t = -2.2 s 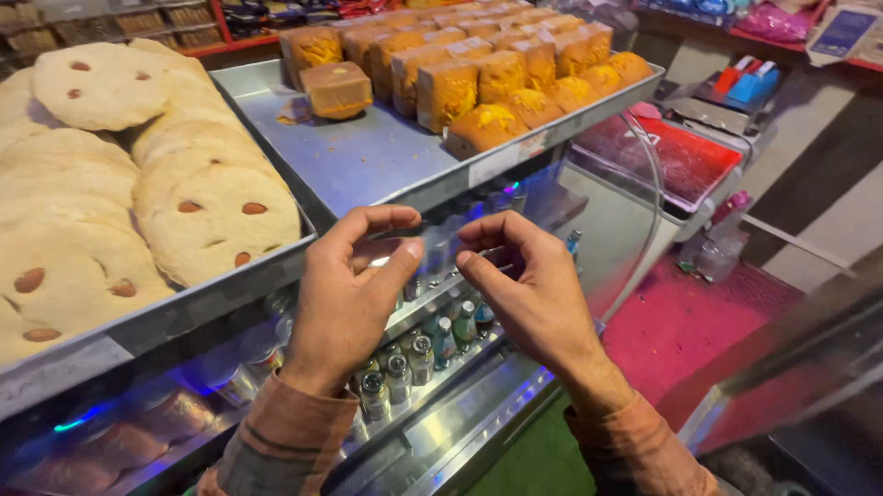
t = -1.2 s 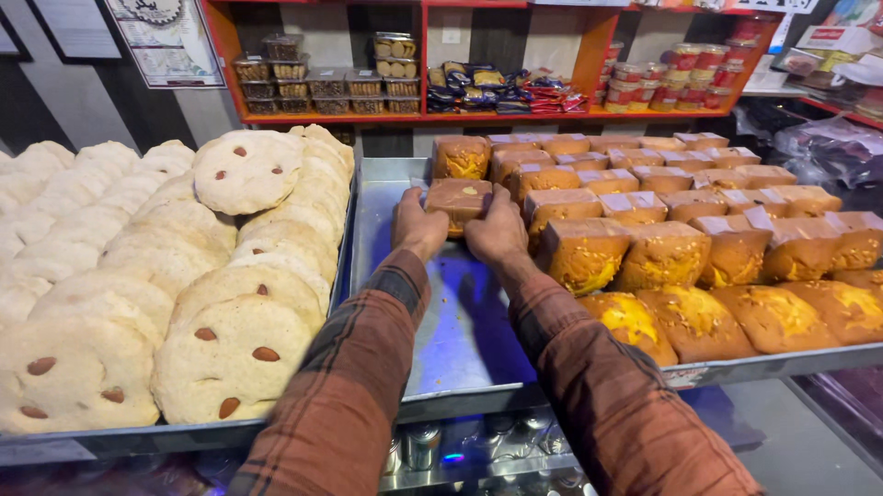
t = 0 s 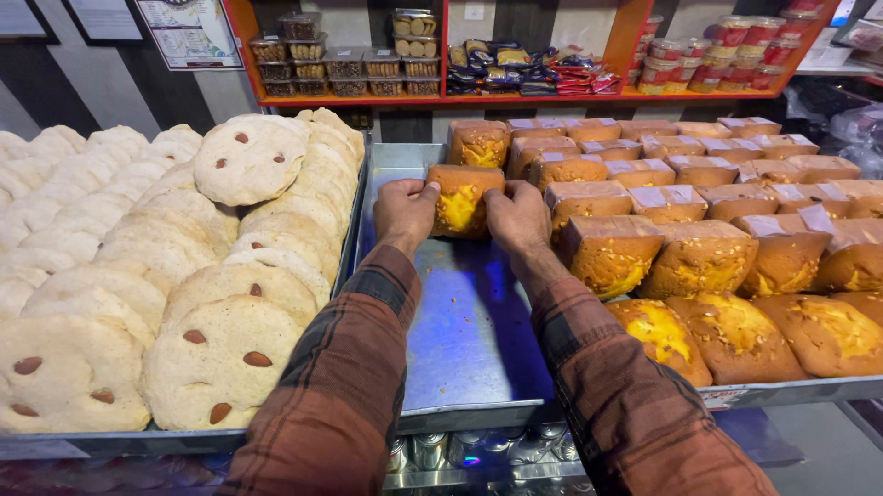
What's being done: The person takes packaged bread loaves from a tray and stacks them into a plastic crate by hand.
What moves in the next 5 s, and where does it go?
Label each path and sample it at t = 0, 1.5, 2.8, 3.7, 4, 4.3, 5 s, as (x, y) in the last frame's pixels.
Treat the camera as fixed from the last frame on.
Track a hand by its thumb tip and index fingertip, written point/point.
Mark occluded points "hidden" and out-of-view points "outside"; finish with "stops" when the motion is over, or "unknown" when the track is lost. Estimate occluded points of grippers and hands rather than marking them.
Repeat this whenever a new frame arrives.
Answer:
small golden bread loaf: (464, 201) (459, 181) (470, 188) (417, 394) outside outside hidden
left hand: (437, 186)/(427, 186) (458, 160)/(422, 162) (473, 159)/(436, 170) (392, 383)/(396, 294) outside/(353, 428) outside unknown
right hand: (490, 191)/(497, 186) (502, 165)/(489, 191) (488, 164)/(495, 192) (478, 395)/(486, 386) outside outside unknown

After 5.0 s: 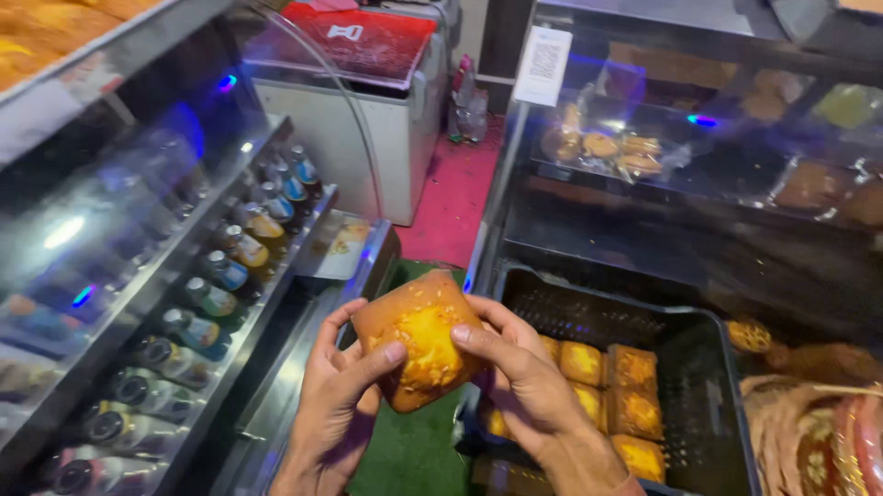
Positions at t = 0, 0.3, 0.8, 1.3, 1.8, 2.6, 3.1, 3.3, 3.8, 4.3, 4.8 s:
small golden bread loaf: (421, 340) (576, 346) (646, 371) (601, 367) (586, 360) (590, 357) (587, 358) (585, 360) (592, 355) stops
left hand: (396, 350)/(365, 307) (561, 348)/(530, 323) (643, 361)/(596, 344) (586, 368)/(562, 363) (577, 366)/(560, 365) (584, 363)/(569, 360) (574, 370)/(561, 364) (564, 373)/(552, 368) (560, 392)/(552, 386) (573, 401)/(565, 391) (589, 404)/(586, 390)
right hand: (457, 333)/(446, 302) (611, 350)/(590, 327) (673, 379)/(669, 378) (614, 363)/(623, 376) (596, 359)/(606, 371) (590, 371)/(594, 387) (587, 379)/(588, 390) (585, 383)/(585, 394) (586, 384)/(591, 391) (600, 396)/(601, 393) (618, 426)/(608, 408)

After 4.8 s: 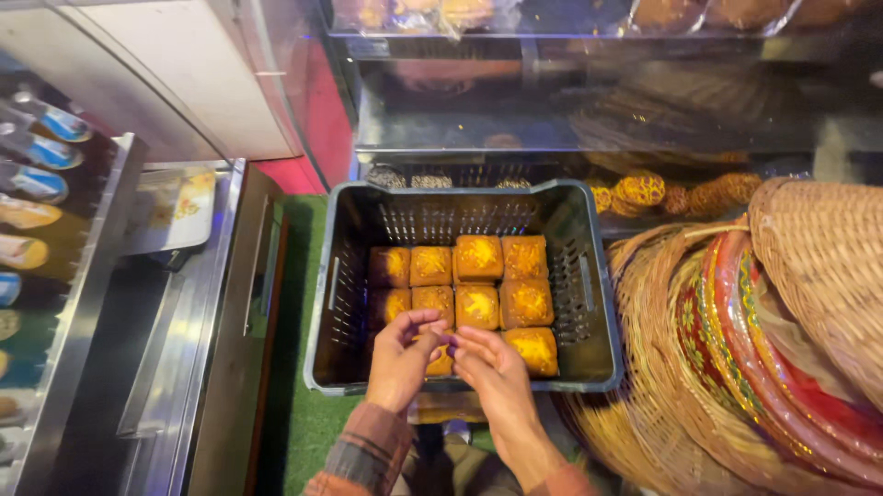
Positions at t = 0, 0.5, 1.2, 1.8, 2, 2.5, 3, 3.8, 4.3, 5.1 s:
left hand: (441, 330)/(440, 315) (351, 372)/(349, 347) outside outside outside outside outside outside outside outside
right hand: (458, 354)/(457, 331) (365, 381)/(364, 352) outside outside outside outside outside outside outside outside

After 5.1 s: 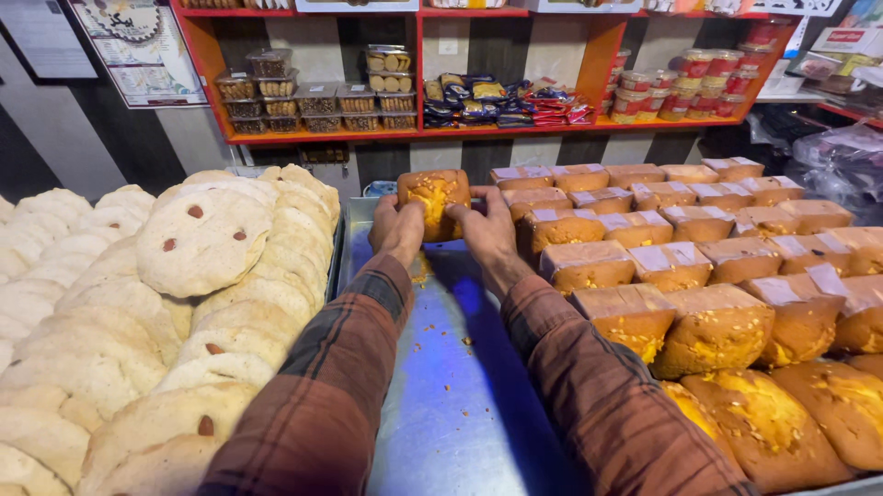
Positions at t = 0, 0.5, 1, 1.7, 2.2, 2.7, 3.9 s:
small golden bread loaf: (433, 204) (451, 216) (470, 222) (476, 216) (464, 230) (455, 242) (468, 319)
left hand: (419, 204)/(405, 196) (440, 206)/(428, 215) (450, 206)/(432, 217) (473, 217)/(434, 235) (468, 227)/(432, 224) (433, 208)/(403, 215) (471, 303)/(447, 256)
right hand: (447, 208)/(462, 194) (462, 205)/(479, 201) (482, 207)/(501, 200) (494, 192)/(488, 207) (488, 204)/(500, 208) (468, 228)/(494, 186) (503, 314)/(536, 278)

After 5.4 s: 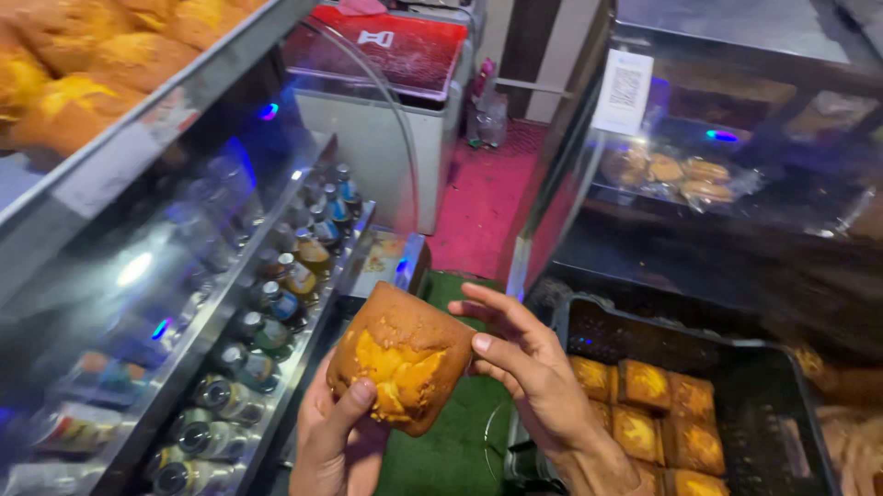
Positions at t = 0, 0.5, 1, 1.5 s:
small golden bread loaf: (400, 358) (616, 359) (701, 415) (649, 448)
left hand: (368, 385)/(369, 331) (623, 353)/(588, 318) (715, 412)/(644, 375) (648, 441)/(609, 422)
right hand: (475, 343)/(465, 292) (647, 368)/(642, 329) (725, 425)/(726, 381) (657, 443)/(672, 435)

